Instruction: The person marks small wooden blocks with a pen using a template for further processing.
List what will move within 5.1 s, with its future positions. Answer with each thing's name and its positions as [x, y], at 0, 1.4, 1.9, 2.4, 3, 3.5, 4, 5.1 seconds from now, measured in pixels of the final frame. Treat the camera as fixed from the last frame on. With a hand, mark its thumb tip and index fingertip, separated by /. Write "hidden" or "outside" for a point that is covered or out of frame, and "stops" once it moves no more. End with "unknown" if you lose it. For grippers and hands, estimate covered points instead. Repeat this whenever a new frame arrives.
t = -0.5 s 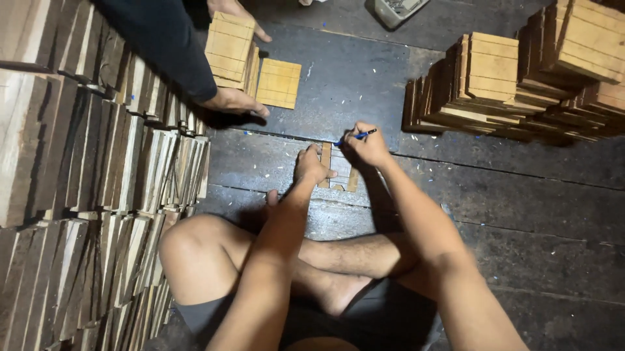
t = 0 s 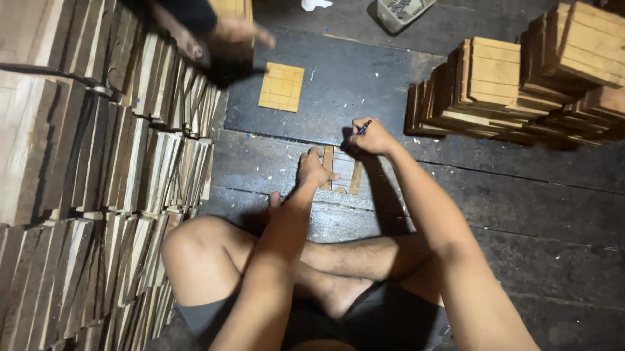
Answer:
blue pen: [358, 133] [414, 195] [425, 193] [421, 186] [505, 133] [509, 92] [416, 162] [364, 181]
clear plastic template: [343, 171] [368, 175] [377, 193] [377, 193] [377, 193] [377, 193] [377, 193] [356, 174]
wooden block with dark stains: [341, 171] [343, 168] [343, 169] [318, 120] [282, 77] [283, 84] stops
yellowish wooden block: [494, 71] [494, 71] [494, 71] [494, 71] [494, 71] [491, 74] [396, 136] [341, 169]
left hand: [338, 179]/[322, 157] [370, 193]/[352, 171] [361, 186]/[341, 162] [323, 140]/[305, 111] [302, 99]/[276, 80] [333, 133]/[309, 106] [366, 152]/[349, 137] [336, 197]/[325, 156]
right hand: [352, 140]/[357, 137] [401, 184]/[401, 179] [416, 180]/[414, 178] [416, 174]/[411, 172] [470, 123]/[509, 115] [464, 94]/[507, 97] [387, 166]/[417, 161] [346, 194]/[364, 182]

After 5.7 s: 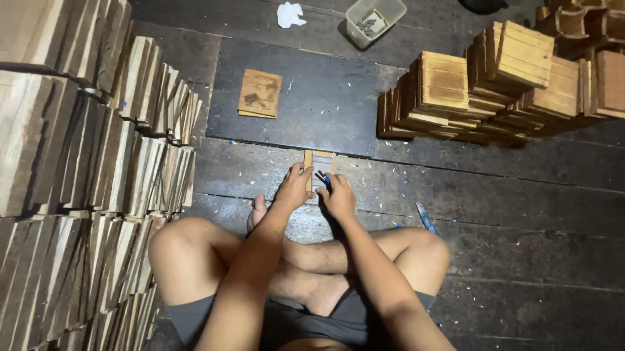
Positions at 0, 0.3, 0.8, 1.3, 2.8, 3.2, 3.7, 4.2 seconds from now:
blue pen: [324, 178] [322, 179] [355, 179] [354, 175] [342, 177] [356, 196] [323, 164] [308, 164]
left hand: [314, 197]/[312, 170] [312, 194]/[311, 170] [319, 192]/[312, 170] [320, 191]/[319, 168] [319, 189]/[320, 170] [321, 184]/[321, 173] [343, 195]/[339, 194] [340, 195]/[335, 190]
right hand: [319, 191]/[327, 175] [315, 189]/[323, 175] [347, 178]/[345, 185] [351, 171]/[356, 174] [337, 176]/[345, 182] [350, 195]/[358, 199] [318, 170]/[322, 165] [305, 166]/[306, 161]

